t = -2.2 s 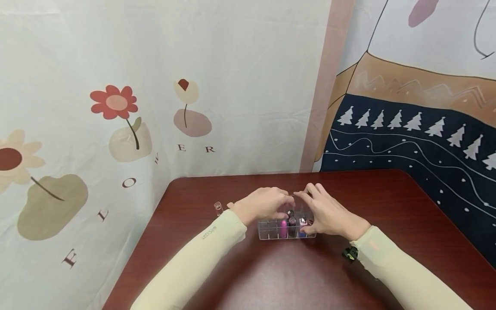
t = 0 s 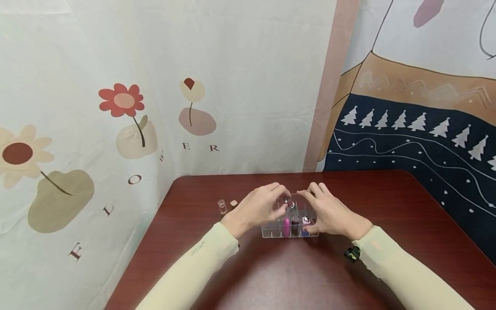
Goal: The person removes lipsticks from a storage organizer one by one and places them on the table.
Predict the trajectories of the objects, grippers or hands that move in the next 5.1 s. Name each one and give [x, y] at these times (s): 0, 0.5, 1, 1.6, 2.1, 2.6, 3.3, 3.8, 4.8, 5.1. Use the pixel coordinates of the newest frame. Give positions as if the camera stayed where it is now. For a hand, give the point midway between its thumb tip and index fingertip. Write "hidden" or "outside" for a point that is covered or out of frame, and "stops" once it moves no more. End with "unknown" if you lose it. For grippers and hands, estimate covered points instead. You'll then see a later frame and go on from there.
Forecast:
silver-capped clear lipstick: [291, 208] [285, 203] [275, 202] [261, 202] [247, 202] [236, 206] [224, 212] [217, 212] [211, 209] [211, 208]
left hand: [281, 202] [276, 200] [266, 199] [250, 200] [238, 201] [227, 205] [214, 211] [206, 212] [202, 207] [202, 206]

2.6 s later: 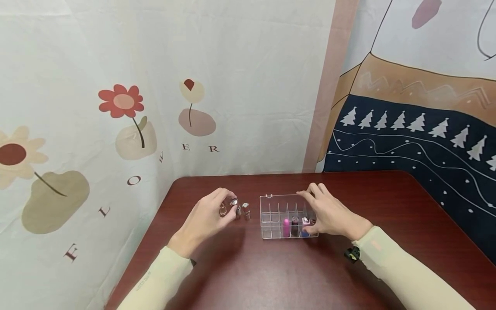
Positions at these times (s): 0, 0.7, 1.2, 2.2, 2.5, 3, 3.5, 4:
silver-capped clear lipstick: [236, 207] [223, 213] [216, 213] [211, 210] stops
left hand: [227, 206] [214, 212] [206, 212] [201, 208] [201, 207] [201, 206] [201, 202] [210, 197]

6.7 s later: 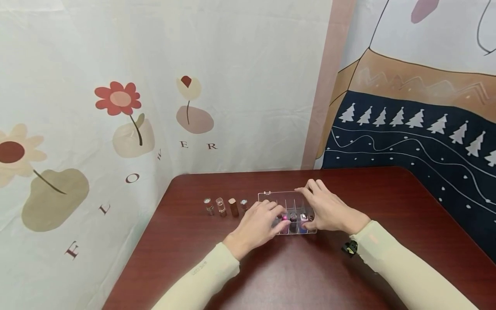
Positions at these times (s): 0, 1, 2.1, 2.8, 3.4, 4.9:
bright pink lipstick: [285, 224] [285, 224] [282, 217] [276, 214] [267, 212] [246, 210]
left hand: [281, 220] [280, 218] [275, 212] [269, 209] [259, 206] [238, 207]

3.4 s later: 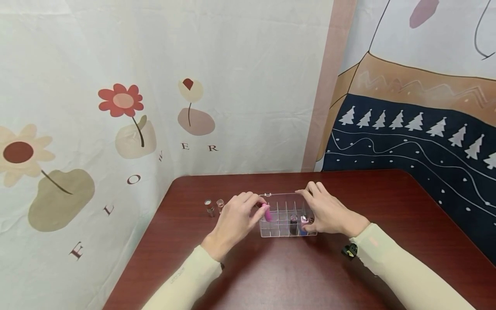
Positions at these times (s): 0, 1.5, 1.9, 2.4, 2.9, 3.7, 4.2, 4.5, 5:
bright pink lipstick: [267, 213] [246, 211] [246, 215] [246, 218] stops
left hand: [260, 207] [239, 208] [239, 209] [238, 212] [238, 216] [237, 211] [251, 209] [261, 210] [276, 213]

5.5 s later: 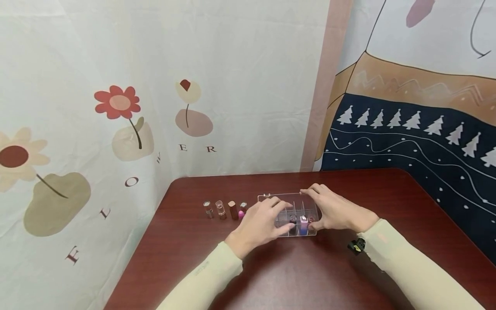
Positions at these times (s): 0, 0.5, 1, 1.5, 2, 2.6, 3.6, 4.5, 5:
black lipstick: [293, 225] [293, 225] [293, 224] [292, 223] [291, 219] [286, 215] [270, 214] [251, 220] [239, 220]
left hand: [286, 217] [289, 218] [290, 220] [289, 218] [287, 213] [280, 207] [263, 207] [243, 212] [231, 212]

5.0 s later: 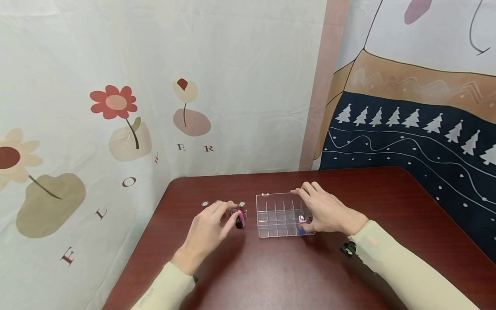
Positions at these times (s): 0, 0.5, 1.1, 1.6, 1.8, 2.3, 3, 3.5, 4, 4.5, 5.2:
left hand: [229, 212] [223, 210] [221, 212] [222, 213] [222, 214] [222, 214] [223, 209] [235, 207] [255, 207] [276, 210] [294, 218]

